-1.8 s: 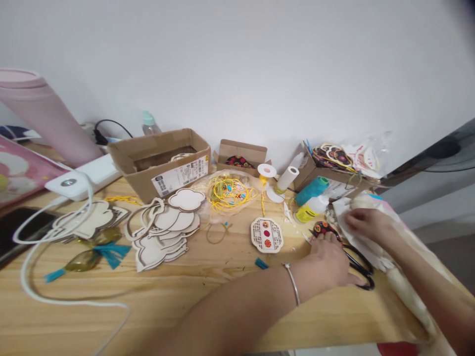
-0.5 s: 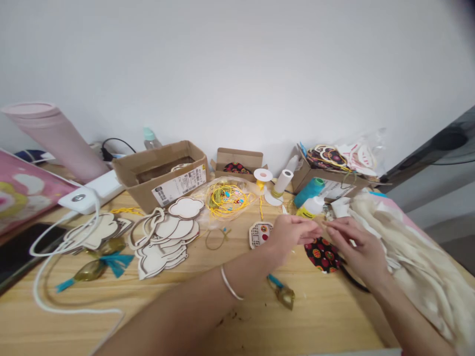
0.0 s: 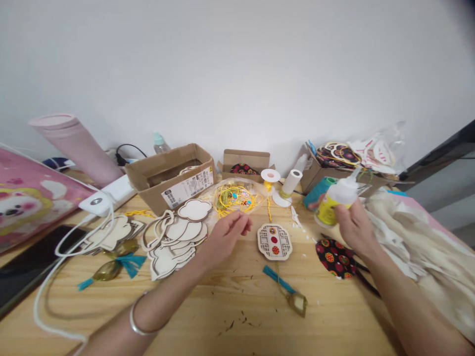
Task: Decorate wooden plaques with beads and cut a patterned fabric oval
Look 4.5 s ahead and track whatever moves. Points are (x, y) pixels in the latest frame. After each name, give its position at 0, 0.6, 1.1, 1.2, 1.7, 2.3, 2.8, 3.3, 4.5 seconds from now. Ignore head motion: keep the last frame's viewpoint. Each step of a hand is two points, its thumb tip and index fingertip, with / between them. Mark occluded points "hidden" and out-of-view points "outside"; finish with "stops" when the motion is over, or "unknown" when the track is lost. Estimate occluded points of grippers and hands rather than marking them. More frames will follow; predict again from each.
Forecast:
white glue bottle with yellow label: (338, 199) (332, 198) (318, 199) (319, 203) (305, 217) (301, 214) stops
left hand: (249, 219)/(253, 230) (265, 253)/(270, 261) (273, 270)/(275, 273) (273, 274)/(276, 277) (272, 274)/(275, 276) (271, 270)/(273, 274) stops
right hand: (336, 201)/(320, 193) (337, 201)/(334, 191) (329, 197)/(319, 198) (326, 194)/(312, 200) (285, 226)/(292, 223) (284, 223)/(293, 218) (281, 224)/(292, 213) (281, 225)/(291, 215) (278, 228)/(291, 213)

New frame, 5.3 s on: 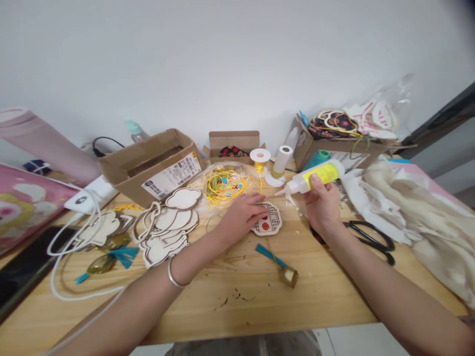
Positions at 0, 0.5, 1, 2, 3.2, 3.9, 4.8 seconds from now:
white glue bottle with yellow label: (315, 177) (317, 176) (319, 176) (317, 176) (424, 158) (374, 171) (389, 166)
left hand: (267, 212)/(271, 214) (265, 215)/(271, 213) (259, 226)/(266, 215) (263, 231)/(268, 216) (262, 221)/(266, 208) (262, 233)/(268, 218) (263, 226)/(268, 217)
right hand: (309, 173)/(311, 175) (313, 169)/(312, 174) (316, 170)/(314, 172) (310, 174)/(313, 174) (448, 149)/(431, 146) (387, 158)/(374, 161) (370, 168)/(381, 161)

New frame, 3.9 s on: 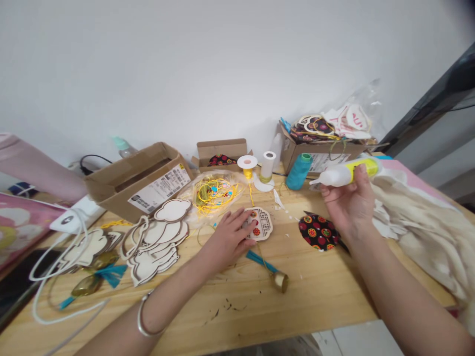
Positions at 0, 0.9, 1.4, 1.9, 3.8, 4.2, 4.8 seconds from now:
white glue bottle with yellow label: (350, 172) (362, 167) (313, 180) (319, 181) (319, 181) (311, 209) (292, 170)
black patterned fabric oval: (318, 231) (318, 231) (318, 231) (324, 234) (306, 234) stops
left hand: (253, 240)/(258, 224) (252, 233)/(257, 223) (315, 256)/(315, 238) (323, 269)/(322, 238) (245, 207)/(242, 227) (249, 254)/(251, 258) (249, 259)/(253, 260)
right hand: (360, 158)/(349, 162) (345, 170)/(355, 162) (308, 183)/(311, 188) (329, 217)/(333, 224) (312, 186)/(321, 183) (311, 214)/(297, 191) (290, 171)/(284, 167)

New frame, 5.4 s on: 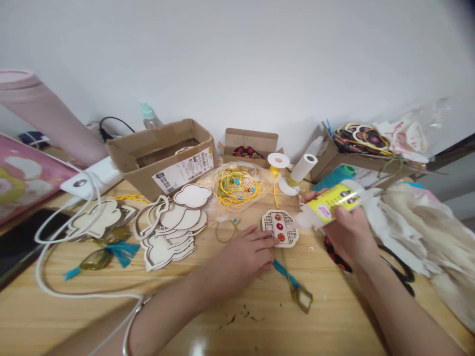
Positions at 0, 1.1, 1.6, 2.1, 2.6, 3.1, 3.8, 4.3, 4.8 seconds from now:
white glue bottle with yellow label: (330, 205) (317, 214) (318, 214) (316, 215) (332, 205) (348, 195) (356, 194) stops
left hand: (274, 266)/(274, 265) (272, 263)/(273, 264) (272, 263)/(271, 266) (273, 263)/(271, 268) (274, 259)/(274, 262) (285, 232)/(287, 235) (276, 244)/(281, 237) (276, 246)/(281, 238) (277, 248)/(282, 236)
right hand: (335, 206)/(314, 198) (293, 223)/(301, 219) (293, 224)/(303, 218) (291, 225)/(301, 218) (319, 203)/(323, 198) (356, 187)/(343, 189) (364, 186)/(348, 182) (362, 187)/(350, 185) (363, 188)/(352, 186)

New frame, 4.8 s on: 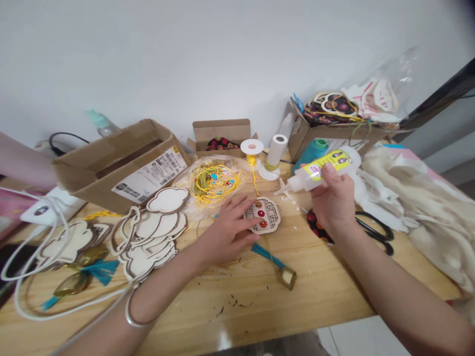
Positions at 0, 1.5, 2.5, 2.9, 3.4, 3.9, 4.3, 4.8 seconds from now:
white glue bottle with yellow label: (324, 169) (355, 186) (338, 192) (327, 185) stops
left hand: (258, 237)/(263, 224) (257, 238)/(261, 221) (261, 245)/(264, 222) (262, 251)/(267, 226) (262, 252)/(266, 224) stops
right hand: (325, 163)/(320, 162) (354, 186)/(334, 181) (349, 187)/(331, 181) (337, 178)/(327, 180) stops

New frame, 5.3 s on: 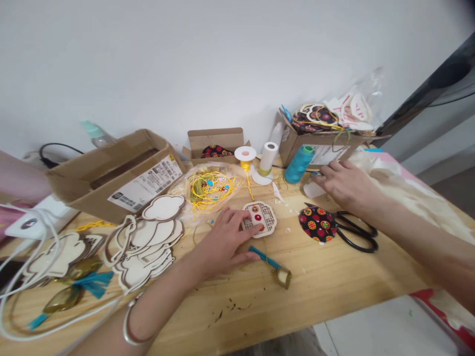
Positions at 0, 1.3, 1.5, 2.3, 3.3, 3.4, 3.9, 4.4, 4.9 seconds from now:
left hand: (258, 258)/(262, 228) (249, 224)/(248, 230) (255, 224)/(254, 235) (253, 237)/(251, 235) (255, 245)/(260, 233) (255, 247)/(261, 232) (256, 248)/(262, 231) (256, 247)/(263, 231) (258, 247)/(260, 234)
right hand: (324, 180)/(318, 184) (288, 203)/(277, 205) (256, 232)/(252, 225) (260, 225)/(259, 226) (265, 228)/(260, 231) (265, 228)/(260, 232) (265, 226)/(261, 231) (271, 217)/(257, 212) (281, 231)/(265, 224)

